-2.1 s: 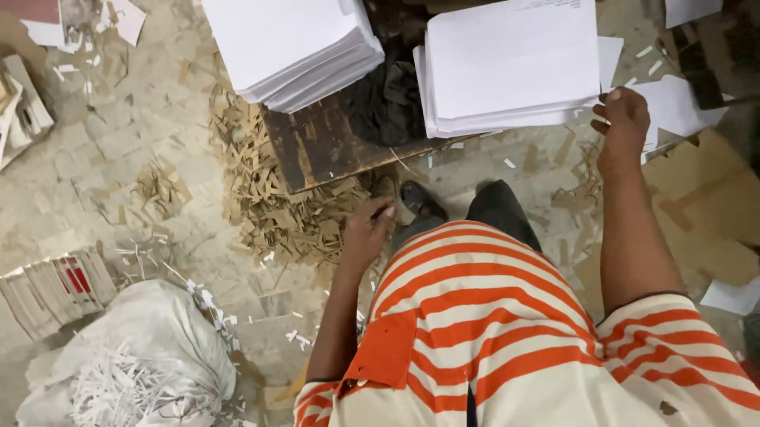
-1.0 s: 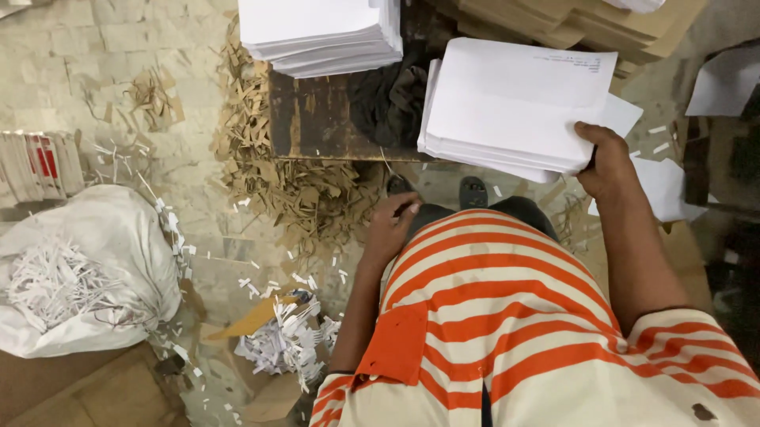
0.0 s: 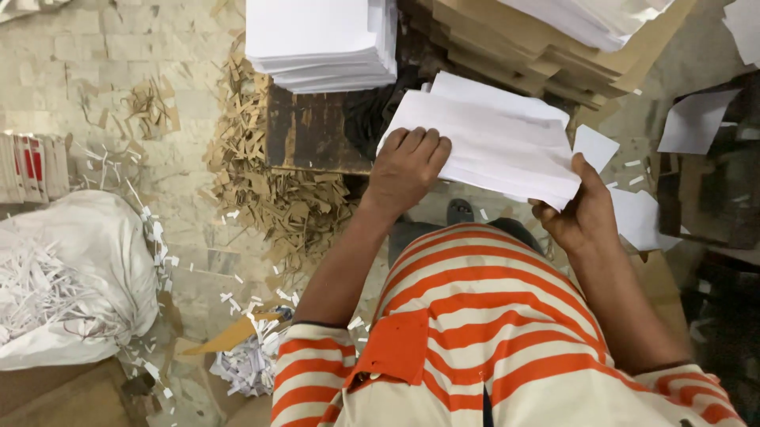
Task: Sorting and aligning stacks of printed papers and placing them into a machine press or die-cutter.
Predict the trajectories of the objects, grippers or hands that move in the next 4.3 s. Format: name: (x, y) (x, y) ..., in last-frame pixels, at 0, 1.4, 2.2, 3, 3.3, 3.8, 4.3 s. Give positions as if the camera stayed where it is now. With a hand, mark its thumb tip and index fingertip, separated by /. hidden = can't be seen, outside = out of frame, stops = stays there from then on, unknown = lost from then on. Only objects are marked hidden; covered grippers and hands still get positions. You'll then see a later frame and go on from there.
stack of white printed papers: (484, 145) (496, 135) (480, 153) (477, 189) (404, 246) (349, 341) (317, 404)
left hand: (436, 150)/(442, 136) (418, 151)/(406, 128) (421, 163)/(418, 153) (411, 226)/(399, 221) (378, 297)/(366, 286) (358, 407)/(349, 398) outside
right hand: (576, 162)/(553, 160) (531, 153)/(552, 126) (524, 170)/(527, 162) (517, 213)/(526, 197) (451, 254)/(458, 225) (373, 344)/(368, 320) (319, 393)/(309, 380)

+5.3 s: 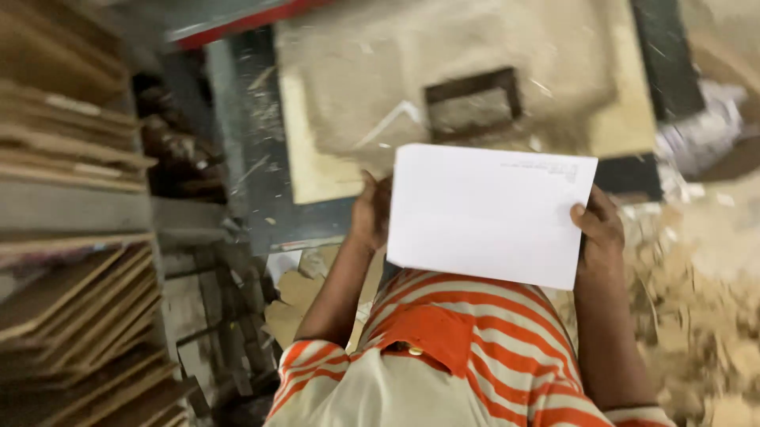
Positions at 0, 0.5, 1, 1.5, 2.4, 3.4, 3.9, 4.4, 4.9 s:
stack of white printed papers: (489, 215) (351, 167) (336, 170) (345, 176) (349, 178) (355, 165) (442, 178) (451, 192) (485, 203)
rectangular metal cutting die: (473, 104) (473, 104) (473, 104) (475, 102) outside outside outside hidden hidden
left hand: (366, 173)/(397, 164) (300, 183)/(295, 170) (294, 181)/(290, 170) (304, 181)/(302, 174) (307, 181)/(306, 174) unknown
right hand: (573, 208)/(564, 176) (405, 152)/(408, 127) (386, 143)/(400, 108) (469, 129)/(466, 125) outside (403, 173)/(412, 144) (498, 200)/(527, 168) (523, 220)/(547, 184) (532, 218)/(541, 198)

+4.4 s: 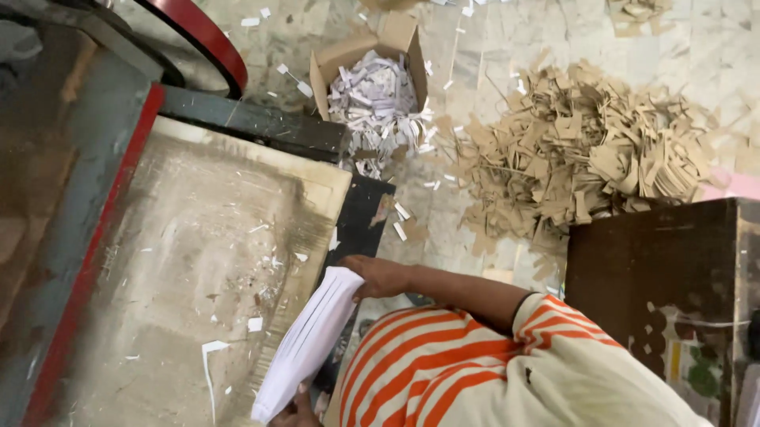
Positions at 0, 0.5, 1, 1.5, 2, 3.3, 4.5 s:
stack of white printed papers: (308, 342) (322, 321) (322, 325) (284, 341) (169, 380) (154, 378) (195, 369)
left hand: (304, 386)/(289, 376) (317, 372)/(301, 372) (314, 379)/(305, 371) (297, 403)/(287, 396) (205, 423)/(202, 419) outside (314, 371)/(318, 361)
right hand: (356, 303)/(336, 267) (363, 286)/(350, 270) (365, 283)/(352, 269) (345, 303)/(337, 278) (222, 336)/(223, 310) (211, 324)/(235, 314) (396, 310)/(390, 300)

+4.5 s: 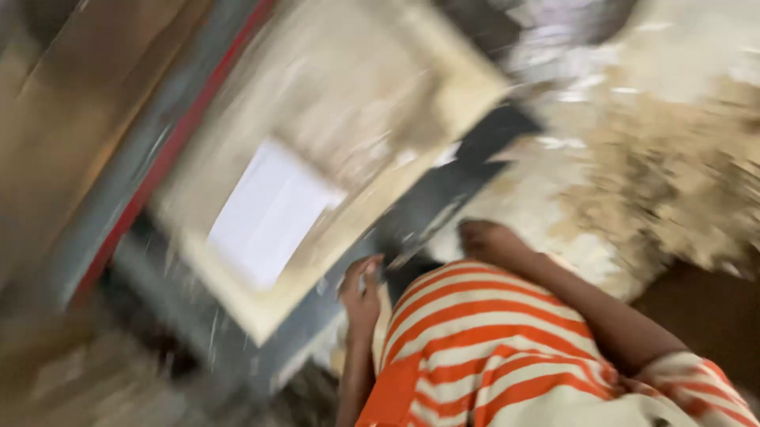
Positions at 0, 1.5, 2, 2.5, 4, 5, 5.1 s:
stack of white printed papers: hidden outside outside outside outside (559, 276) (539, 253)
left hand: (370, 268)/(376, 261) (504, 327)/(507, 322) (574, 388)/(576, 381) (605, 416)/(605, 407) (660, 410)/(658, 407) (480, 297)/(463, 248) (459, 286)/(445, 241)
right hand: (466, 252)/(464, 239) outside outside outside outside (588, 327)/(614, 290) (571, 305)/(598, 264)

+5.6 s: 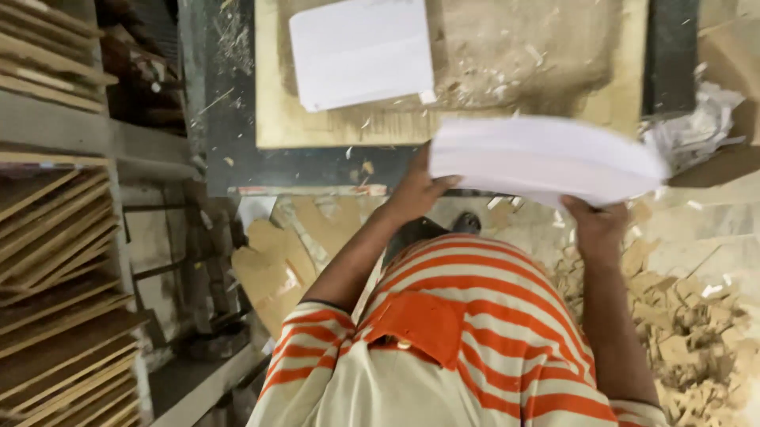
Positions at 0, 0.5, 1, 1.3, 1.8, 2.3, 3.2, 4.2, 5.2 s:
stack of white printed papers: (544, 159) (518, 142) (509, 168) (516, 162) (511, 167) (558, 95) (556, 10) stops
left hand: (458, 179)/(449, 143) (452, 164)/(435, 135) (438, 185)/(433, 168) (450, 178)/(443, 166) (444, 176)/(441, 162) (484, 128)/(466, 100) (480, 70)/(467, 61) (487, 84)/(469, 53) (357, 108)/(357, 104)
right hand: (565, 198)/(581, 181) (551, 171)/(573, 145) (554, 187)/(560, 175) (558, 184)/(561, 173) (561, 186)/(563, 177) (603, 135)/(605, 124) (614, 51)/(619, 50) (605, 33)/(640, 8) (601, 58)/(632, 11)

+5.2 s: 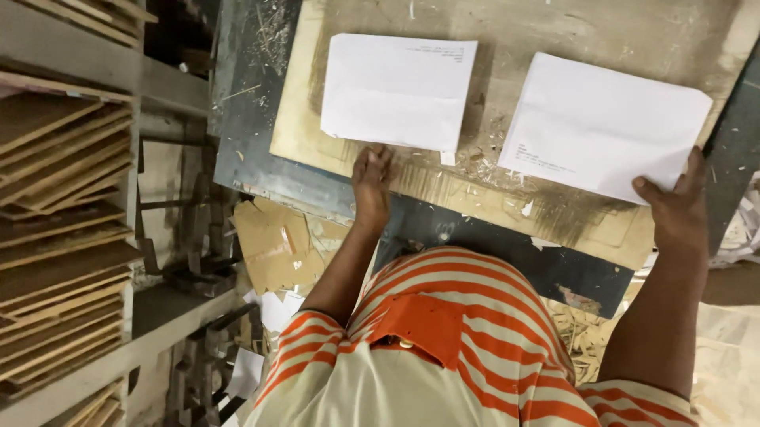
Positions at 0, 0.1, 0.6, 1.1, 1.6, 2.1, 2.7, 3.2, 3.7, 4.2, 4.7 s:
stack of white printed papers: (398, 91) (398, 91) (398, 91) (398, 91) (398, 91) (401, 87) (401, 83) (365, 96) (413, 220) (397, 233) (395, 237)
stack of white printed papers: (606, 127) (603, 126) (602, 127) (608, 134) (572, 135) stops
left hand: (374, 155)/(377, 144) (359, 146)/(370, 136) (345, 140)/(368, 139) (332, 167)/(333, 159) (303, 165)/(303, 156) (343, 94)/(330, 81) (352, 111)/(333, 83) (330, 95)/(318, 67) (348, 190)/(352, 179) (346, 215)/(352, 182) (341, 210)/(348, 194)
right hand: (634, 183)/(686, 145) (635, 181)/(683, 143) (637, 185)/(694, 149) (678, 186)/(689, 179) (656, 237)/(654, 235) (450, 125)/(478, 115) (478, 94)/(474, 100) (400, 150)/(434, 124) (434, 239)/(462, 220) (432, 256)/(444, 242) (435, 261)/(440, 252)

